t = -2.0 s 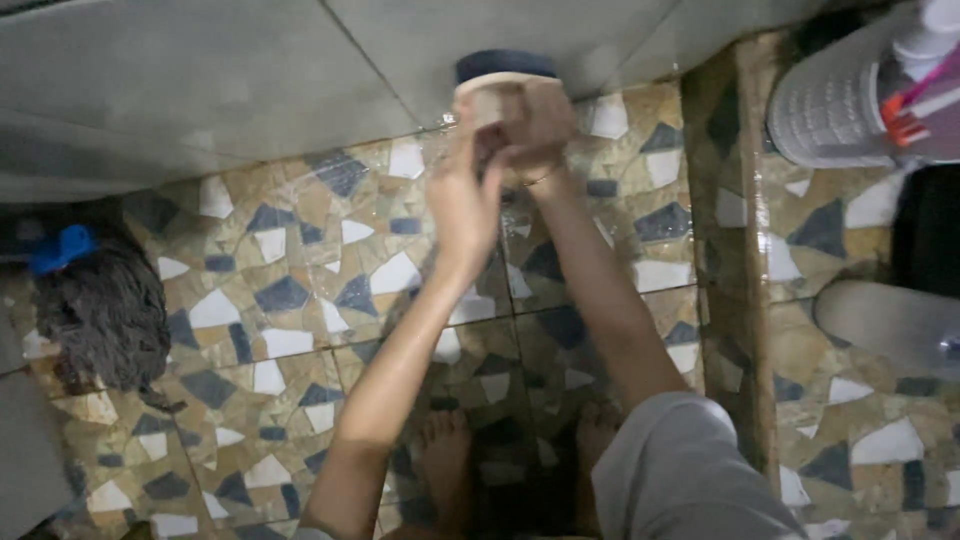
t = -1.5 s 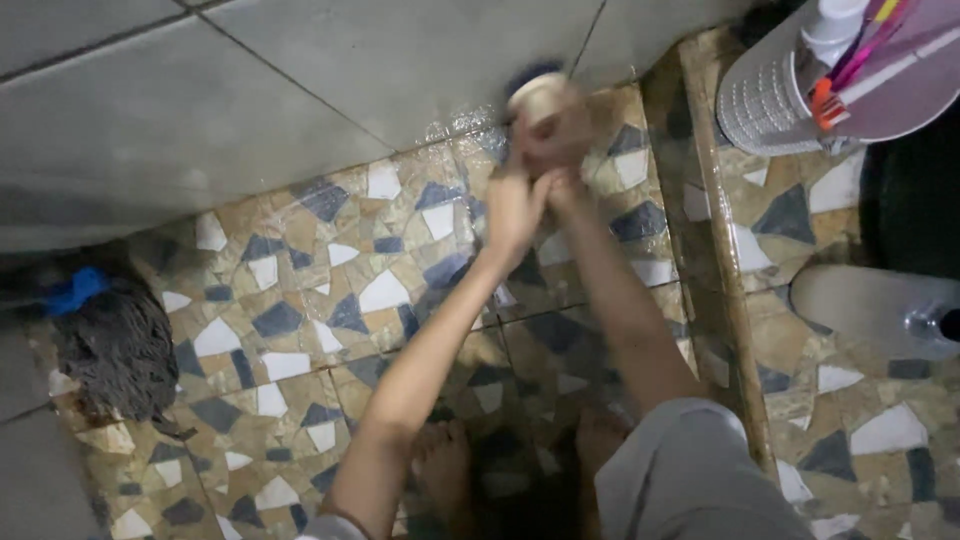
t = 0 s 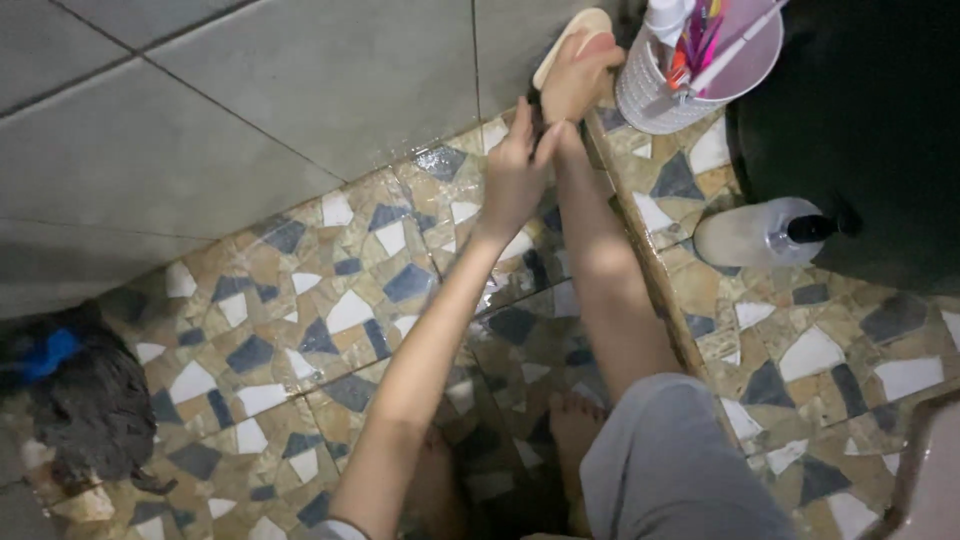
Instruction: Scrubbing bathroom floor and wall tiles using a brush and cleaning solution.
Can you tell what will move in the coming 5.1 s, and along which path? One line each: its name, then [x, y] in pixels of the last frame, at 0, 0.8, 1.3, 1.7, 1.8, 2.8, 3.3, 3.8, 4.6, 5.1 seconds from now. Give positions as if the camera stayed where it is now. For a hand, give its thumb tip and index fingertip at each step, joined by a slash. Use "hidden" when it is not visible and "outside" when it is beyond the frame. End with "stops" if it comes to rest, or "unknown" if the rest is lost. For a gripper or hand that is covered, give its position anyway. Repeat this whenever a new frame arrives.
cream and pink scrub brush with dark bristles: [576, 52] [614, 169] [600, 152] [695, 140] [694, 122] [602, 139] [643, 230] [628, 208] [533, 138] [585, 279]
left hand: [561, 132]/[531, 95] [495, 153]/[482, 131] [532, 163]/[529, 153] [582, 181]/[579, 166] [586, 180]/[583, 166] [527, 202]/[527, 188] [518, 215]/[519, 204] [519, 223]/[520, 216] [451, 232]/[455, 220] [505, 249]/[509, 238]
right hand: [582, 26]/[606, 50] [599, 182]/[626, 148] [586, 142]/[605, 134] [677, 132]/[722, 138] [683, 110]/[725, 121] [587, 137]/[621, 103] [615, 224]/[654, 194] [609, 212]/[656, 178] [531, 137]/[538, 125] [580, 284]/[592, 273]

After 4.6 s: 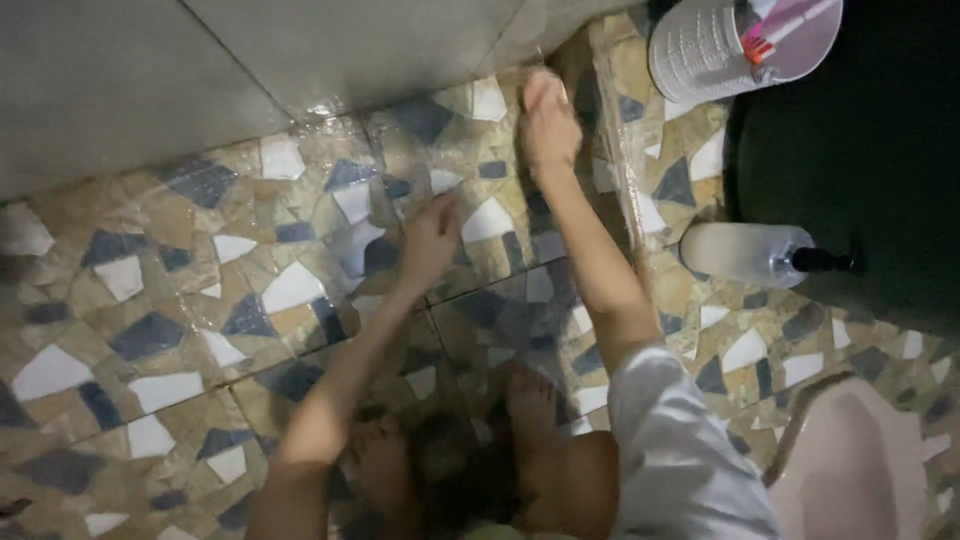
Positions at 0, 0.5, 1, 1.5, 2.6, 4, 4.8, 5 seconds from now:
cream and pink scrub brush with dark bristles: [543, 99] [570, 258] [579, 295] [550, 170] [700, 310] [800, 408] [785, 386] [839, 333]
left hand: [457, 204]/[459, 188] [513, 228]/[516, 216] [478, 225]/[478, 211] [506, 233]/[506, 220] [691, 325]/[732, 305] [769, 410]/[823, 389] [770, 408]/[825, 386] [796, 354]/[865, 325]
right hand: [541, 98]/[552, 84] [564, 262]/[578, 253] [570, 300]/[578, 288] [543, 177]/[558, 159] [678, 292]/[681, 297] [788, 389]/[785, 377] [755, 370]/[761, 364] [831, 311]/[826, 313]

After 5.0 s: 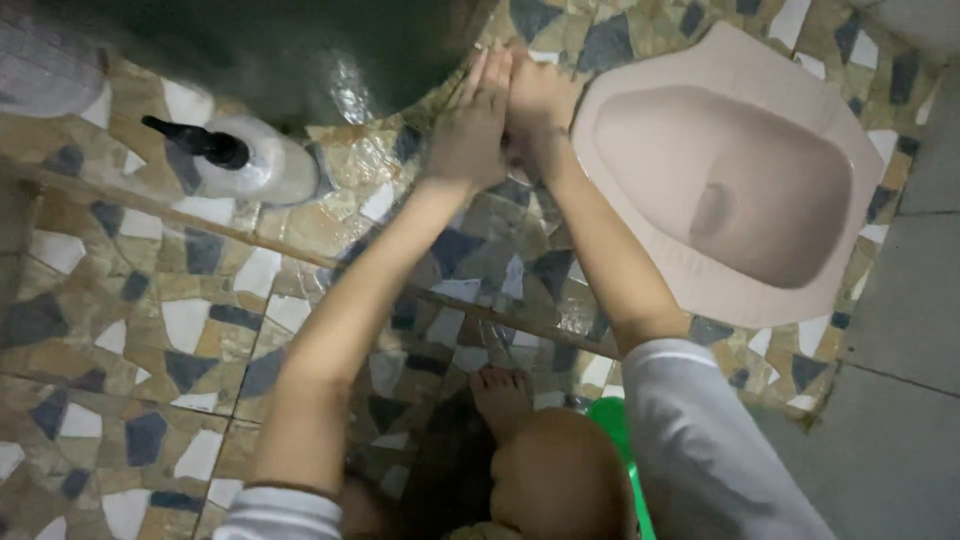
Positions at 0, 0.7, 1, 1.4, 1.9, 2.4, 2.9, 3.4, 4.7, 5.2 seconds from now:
cream and pink scrub brush with dark bristles: [518, 81] [516, 196] [482, 157] [472, 286] [362, 225] [592, 273] [573, 196] [535, 111] [558, 144] [574, 193]
left hand: [486, 154]/[498, 62] [507, 253]/[505, 208] [459, 218]/[466, 167] [445, 331]/[449, 282] [339, 275]/[335, 228] [590, 311]/[599, 269] [552, 241]/[575, 202] [515, 174]/[533, 111] [535, 199]/[543, 133] [561, 228]/[573, 178]
right hand: [504, 62]/[514, 64] [500, 200]/[514, 193] [455, 175]/[476, 162] [453, 298]/[471, 286] [325, 240]/[330, 234] [590, 264]/[599, 262] [562, 190]/[578, 195] [534, 105]/[542, 100] [568, 140]/[571, 139] [563, 183]/[585, 169]

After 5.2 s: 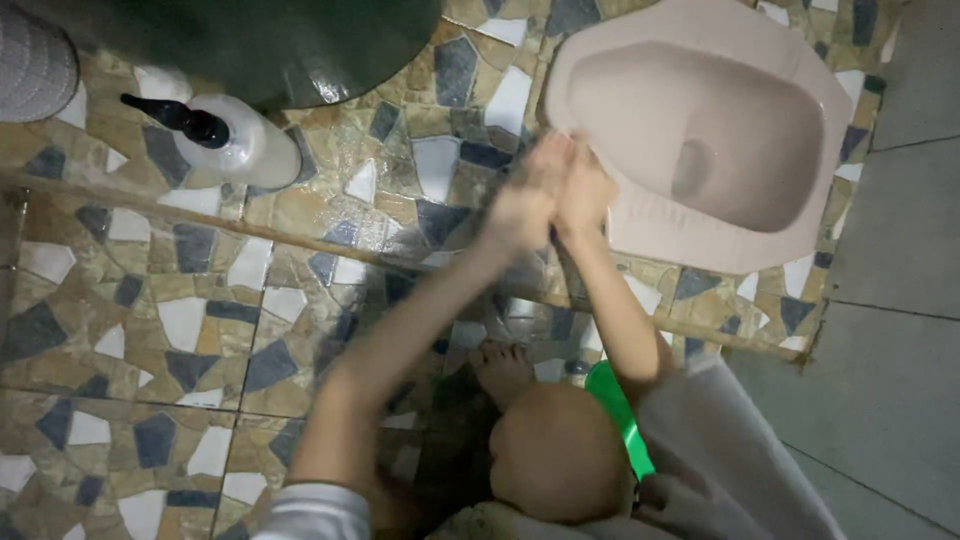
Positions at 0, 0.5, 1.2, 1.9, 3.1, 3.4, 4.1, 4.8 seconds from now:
cream and pink scrub brush with dark bristles: [566, 160] [590, 193] [535, 53] [423, 94] [499, 264] [578, 297] [599, 312] [413, 252]
left hand: [556, 195]/[563, 144] [576, 243]/[591, 180] [527, 111]/[528, 36] [439, 149]/[412, 101] [487, 310]/[496, 279] [577, 342]/[592, 328] [582, 343]/[599, 329] [394, 302]/[404, 276]
right hand: [554, 153]/[573, 138] [576, 183]/[598, 173] [527, 61]/[532, 35] [401, 96]/[416, 81] [471, 278]/[485, 251] [576, 300]/[586, 293] [587, 322]/[607, 319] [402, 276]/[395, 263]

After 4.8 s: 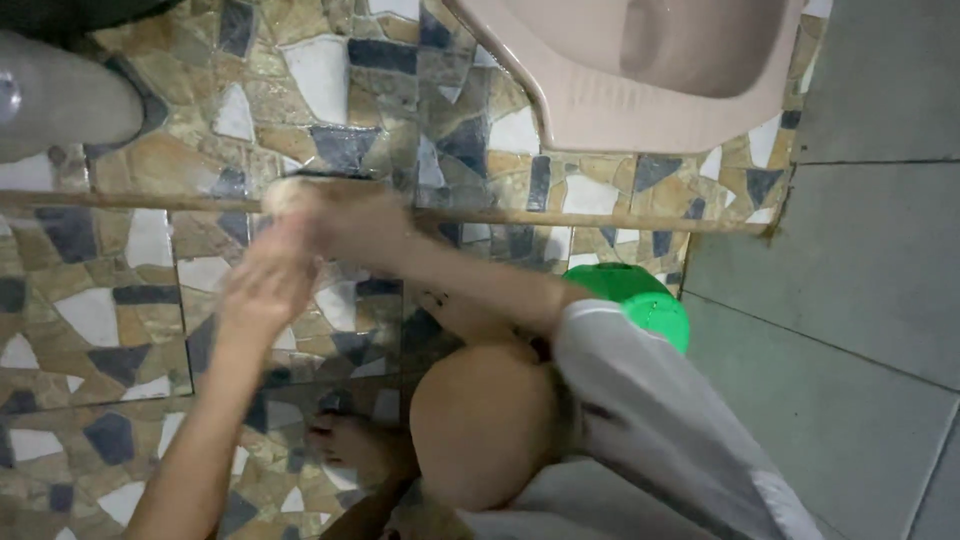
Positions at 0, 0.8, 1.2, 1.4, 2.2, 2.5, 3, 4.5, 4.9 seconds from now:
cream and pink scrub brush with dark bristles: [312, 204] [95, 201] outside outside outside [1, 85] outside [137, 88] [178, 256]
translucent bottle with black pump: [63, 99] [63, 99] [63, 99] [63, 99] [63, 99] [163, 71] [393, 84] stops
left hand: [307, 266]/[309, 234] [129, 267]/[101, 234] outside outside [38, 214]/outside [51, 190]/outside [45, 176]/outside [173, 174]/[93, 99] [211, 335]/[157, 304]
right hand: [303, 235]/[293, 221] [106, 212]/[96, 179] outside outside outside [33, 65]/[24, 40] outside [137, 75]/[162, 50] [200, 257]/[193, 236]

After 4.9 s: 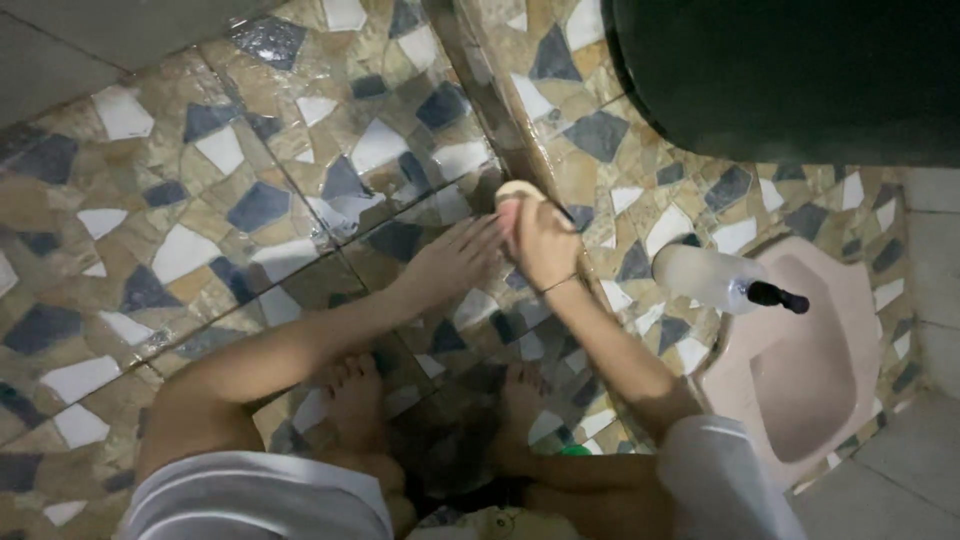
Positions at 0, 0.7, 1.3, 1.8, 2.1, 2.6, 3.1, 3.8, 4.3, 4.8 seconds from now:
cream and pink scrub brush with dark bristles: [526, 213] [469, 140] [443, 98] [407, 174] [352, 194] [357, 104] [350, 103] [321, 223] [457, 212] [191, 102]
left hand: [482, 264]/[506, 226] [449, 178]/[461, 147] [419, 136]/[427, 100] [383, 209]/[395, 171] [332, 224]/[344, 200] [336, 151]/[350, 116] [340, 159]/[340, 103] [313, 283]/[311, 251] [440, 258]/[454, 217] [213, 188]/[179, 114]
right hand: [510, 217]/[530, 209] [475, 155]/[486, 130] [447, 101]/[456, 94] [396, 185]/[416, 168] [340, 202]/[354, 167] [355, 110]/[362, 83] [353, 104]/[361, 98] [294, 231]/[300, 207] [460, 215]/[467, 200] [190, 109]/[187, 77]

